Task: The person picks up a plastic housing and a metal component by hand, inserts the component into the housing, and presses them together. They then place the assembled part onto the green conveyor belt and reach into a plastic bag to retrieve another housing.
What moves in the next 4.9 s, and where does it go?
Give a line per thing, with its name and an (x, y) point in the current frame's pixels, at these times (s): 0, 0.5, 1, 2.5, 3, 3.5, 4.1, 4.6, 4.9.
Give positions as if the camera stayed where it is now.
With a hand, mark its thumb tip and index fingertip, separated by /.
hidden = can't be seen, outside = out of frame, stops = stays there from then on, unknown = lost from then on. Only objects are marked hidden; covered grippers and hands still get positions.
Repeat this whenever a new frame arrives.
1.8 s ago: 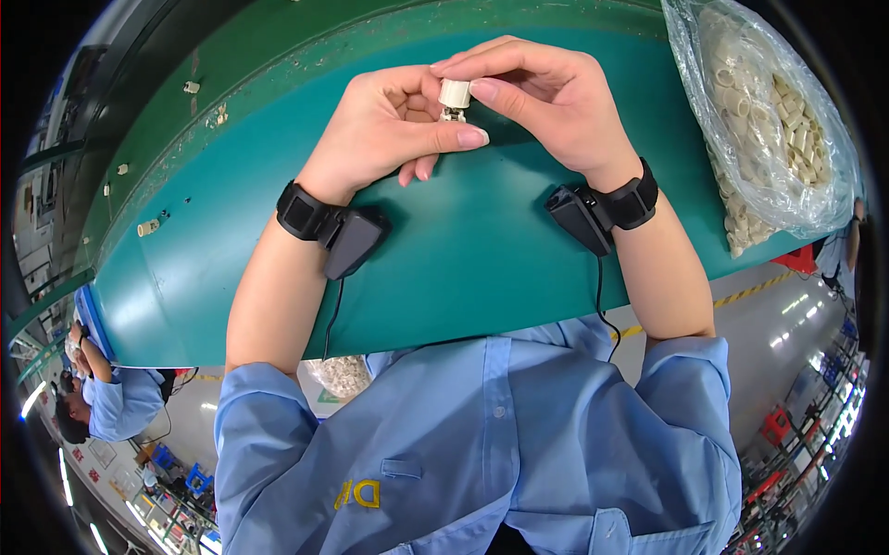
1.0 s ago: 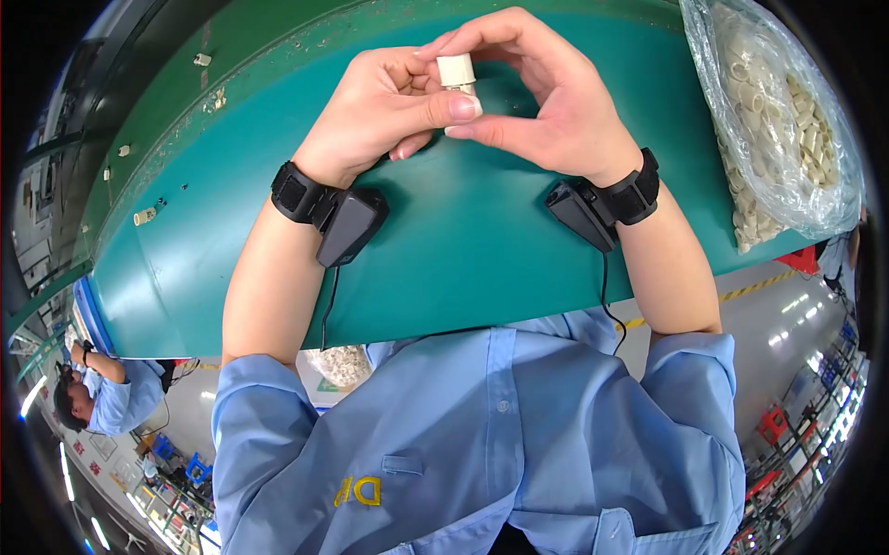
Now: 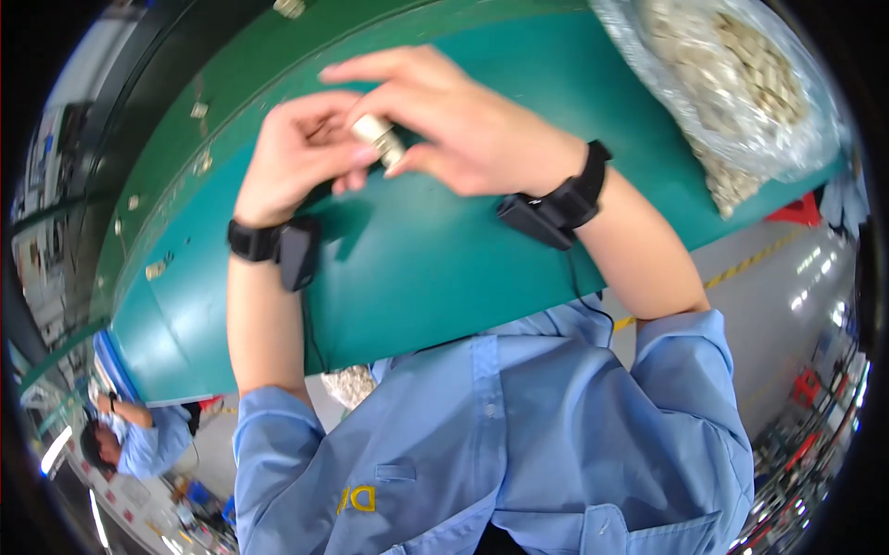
cream plastic housing: (369, 128) (315, 2) outside stops
metal and plastic socket insert: (389, 150) (327, 11) outside stops
cream plastic housing: hidden hidden hidden (390, 75) (375, 87) (375, 82) (326, 136) (339, 273) (381, 291)
metal and plastic socket insert: (199, 110) (199, 110) (199, 110) (380, 100) (383, 105) (383, 106) (330, 183) (383, 322) (421, 326)
left hand: (371, 144)/(381, 114) (303, 29)/(297, 16) (260, 27)/(240, 10) (398, 101)/(380, 67) (406, 100)/(387, 66) (388, 95)/(388, 64) (373, 125)/(381, 89) (391, 190)/(403, 145) (429, 213)/(427, 168)
right hand: (387, 150)/(360, 120) (696, 83)/(716, 55) (754, 62)/(748, 47) (409, 70)/(395, 62) (402, 80)/(389, 62) (400, 111)/(365, 66) (387, 171)/(321, 106) (423, 264)/(363, 203) (461, 273)/(399, 220)

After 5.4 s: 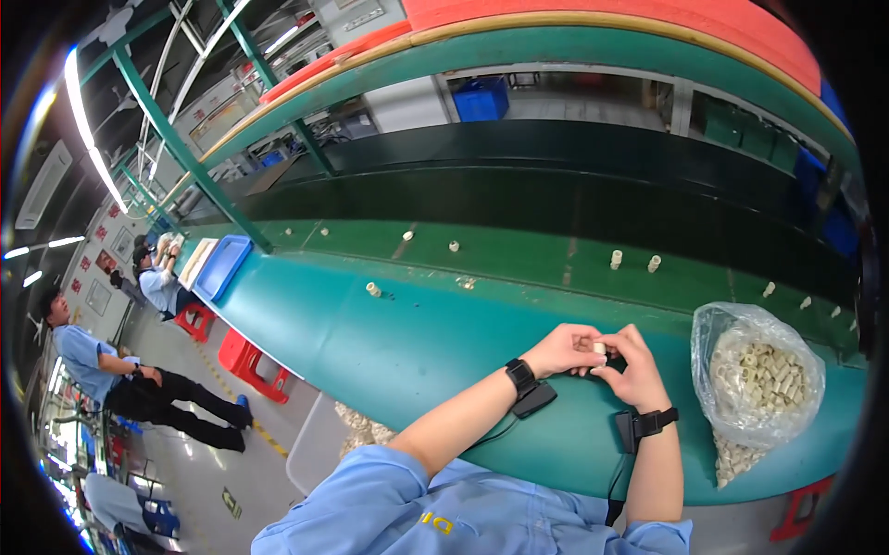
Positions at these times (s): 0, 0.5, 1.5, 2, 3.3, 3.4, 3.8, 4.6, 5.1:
cream plastic housing: (599, 348) (601, 348) (573, 227) stops
metal and plastic socket insert: (597, 362) (601, 361) (572, 235) stops
metal and plastic socket insert: (453, 246) (453, 246) (453, 246) hidden (569, 313) (560, 311) (567, 316) (578, 325) (579, 327)
left hand: (602, 360)/(604, 352) (603, 360)/(605, 350) (561, 234)/(561, 213) (507, 241)/(507, 226) (579, 326)/(579, 320) (576, 322)/(574, 317) (575, 342)/(572, 342) (579, 330)/(579, 317) (580, 331)/(582, 311)
right hand: (597, 372)/(602, 343) (599, 370)/(604, 340) (650, 319)/(648, 319) (640, 327)/(639, 326) (761, 346)/(761, 336) (760, 349)/(760, 341) (756, 355)/(758, 353) (592, 314)/(589, 315) (594, 320)/(589, 310)

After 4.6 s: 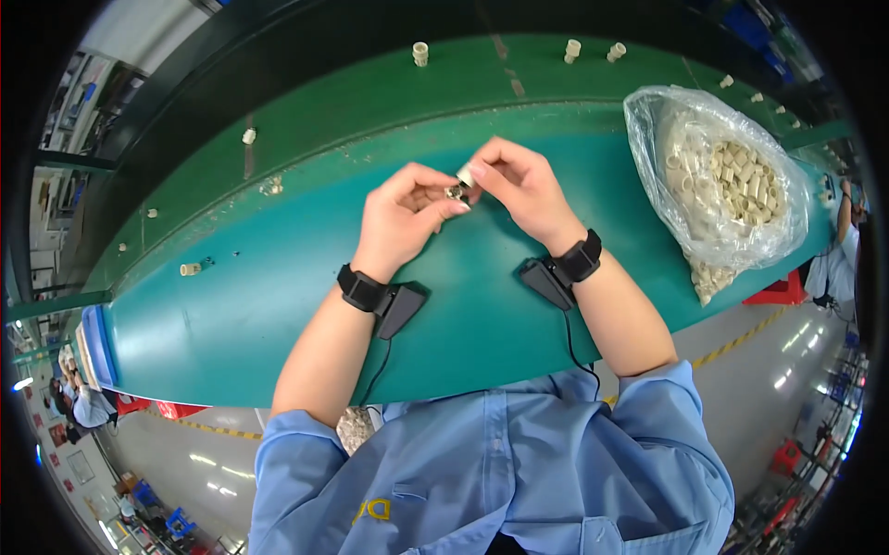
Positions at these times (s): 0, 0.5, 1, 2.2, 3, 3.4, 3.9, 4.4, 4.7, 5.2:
cream plastic housing: (468, 175) (470, 179) (460, 189) (477, 179) (408, 68) (391, 75) stops
metal and plastic socket insert: (456, 193) (459, 194) (452, 200) (484, 199) (422, 76) (399, 89) stops
cream plastic housing: hidden hidden hidden hidden hidden hidden (794, 233) (442, 189) (457, 193) (450, 199)
metal and plastic socket insert: (249, 136) (249, 136) (249, 136) (249, 136) (249, 136) (249, 136) (312, 110) (435, 217) (443, 205) (439, 204)
left hand: (461, 202)/(452, 180) (463, 202)/(452, 166) (461, 204)/(451, 170) (438, 171)/(464, 171) (410, 80)/(407, 63) (305, 96)/(293, 74) (310, 118)/(304, 105) (433, 230)/(431, 209) (442, 215)/(441, 194) (443, 210)/(444, 175)
right hand: (476, 172)/(469, 173) (481, 178)/(466, 163) (473, 190)/(460, 173) (473, 205)/(473, 164) (754, 188)/(755, 176) (739, 204)/(731, 187) (770, 203)/(776, 198) (451, 195)/(444, 187) (465, 196)/(456, 192) (462, 199)/(454, 193)

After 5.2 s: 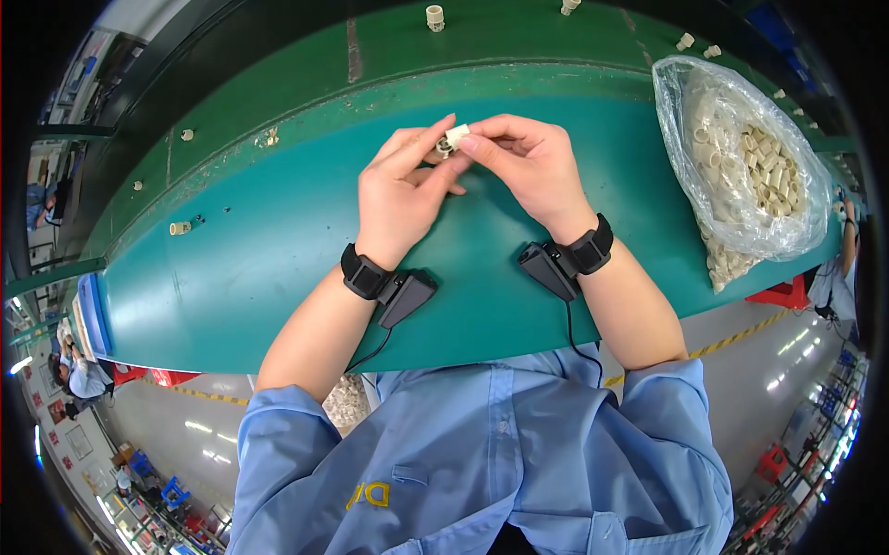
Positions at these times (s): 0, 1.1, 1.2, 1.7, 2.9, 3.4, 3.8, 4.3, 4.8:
cream plastic housing: (458, 137) (459, 153) (458, 153) (459, 152) (464, 165) (470, 169) (471, 172) (492, 170) (552, 159)
metal and plastic socket insert: (444, 147) (458, 174) (456, 175) (459, 175) (467, 186) (475, 191) (477, 194) (494, 189) (545, 177)
left hand: (449, 151)/(453, 112) (450, 165)/(450, 115) (449, 164)/(450, 115) (449, 158)/(461, 120) (454, 185)/(475, 156) (461, 188)/(477, 157) (460, 194)/(472, 163) (466, 180)/(480, 155) (514, 177)/(510, 153)
right hand: (473, 138)/(463, 132) (477, 159)/(460, 134) (477, 159)/(460, 134) (455, 191)/(454, 137) (455, 206)/(456, 150) (466, 209)/(459, 157) (469, 210)/(459, 159) (481, 207)/(476, 159) (518, 186)/(511, 156)

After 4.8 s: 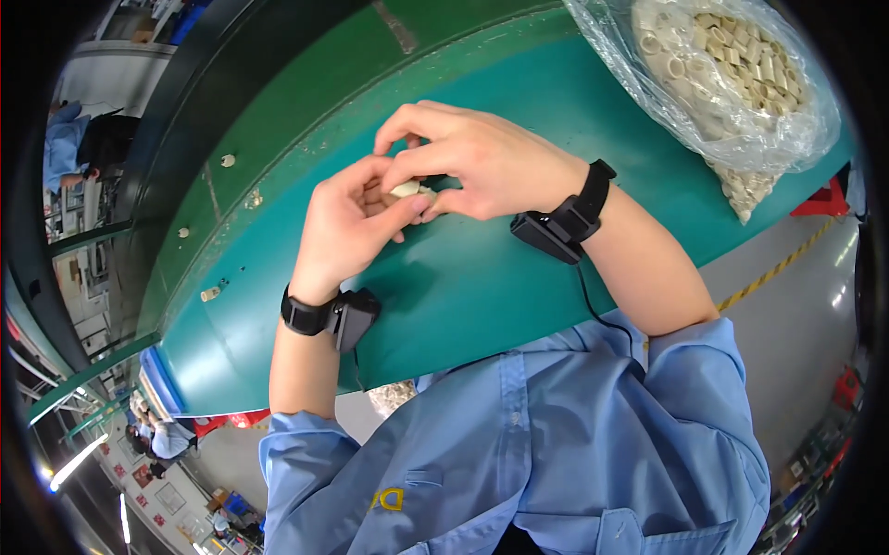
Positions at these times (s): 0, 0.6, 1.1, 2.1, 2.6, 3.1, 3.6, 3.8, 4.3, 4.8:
cream plastic housing: (404, 187) (266, 90) (278, 68) stops
metal and plastic socket insert: (424, 198) (277, 93) (291, 75) stops
metal and plastic socket insert: (228, 161) (236, 147) (243, 136) (349, 384) (345, 420) (370, 392) (358, 348) (357, 327) (355, 232) (353, 198)
left hand: (418, 198)/(412, 173) (273, 98)/(259, 92) (260, 129)/(246, 126) (372, 387)/(351, 390) (367, 418)/(352, 426) (390, 394)/(378, 403) (374, 345)/(373, 353) (365, 325)/(371, 333) (362, 234)/(379, 223) (359, 197)/(360, 179)
right hand: (427, 205)/(395, 186) (442, 126)/(431, 108) (449, 121)/(446, 117) unknown

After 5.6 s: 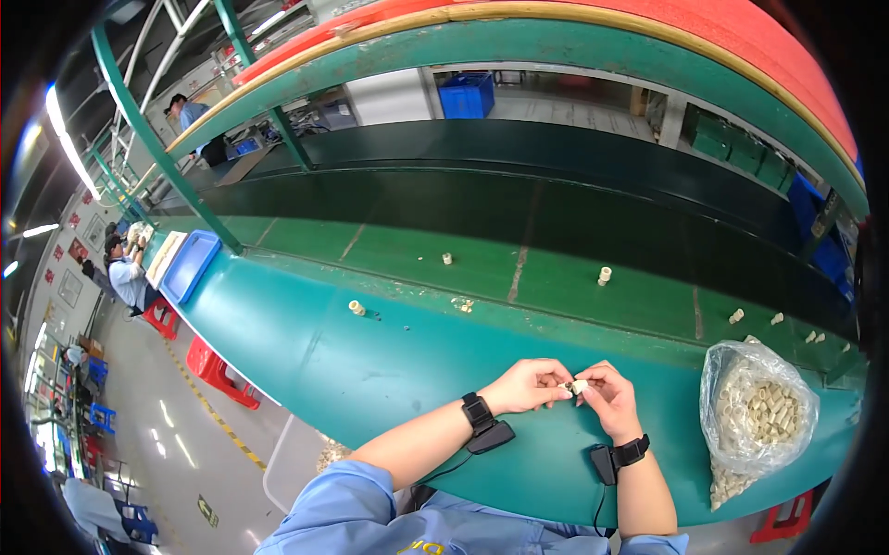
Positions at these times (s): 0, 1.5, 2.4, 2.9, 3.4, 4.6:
cream plastic housing: (581, 386) (594, 400) (607, 366) (603, 371) (599, 376) (590, 371)
metal and plastic socket insert: (567, 388) (584, 402) (598, 375) (593, 377) stops
left hand: (566, 394)/(571, 384) (583, 402)/(587, 391) (597, 380)/(601, 351) (594, 384)/(598, 357) (593, 386)/(597, 359) (588, 369)/(595, 364)
right hand: (585, 388)/(580, 377) (600, 394)/(598, 390) (612, 359)/(607, 362) (603, 361)/(606, 368) (599, 366)/(605, 372) (582, 389)/(592, 364)

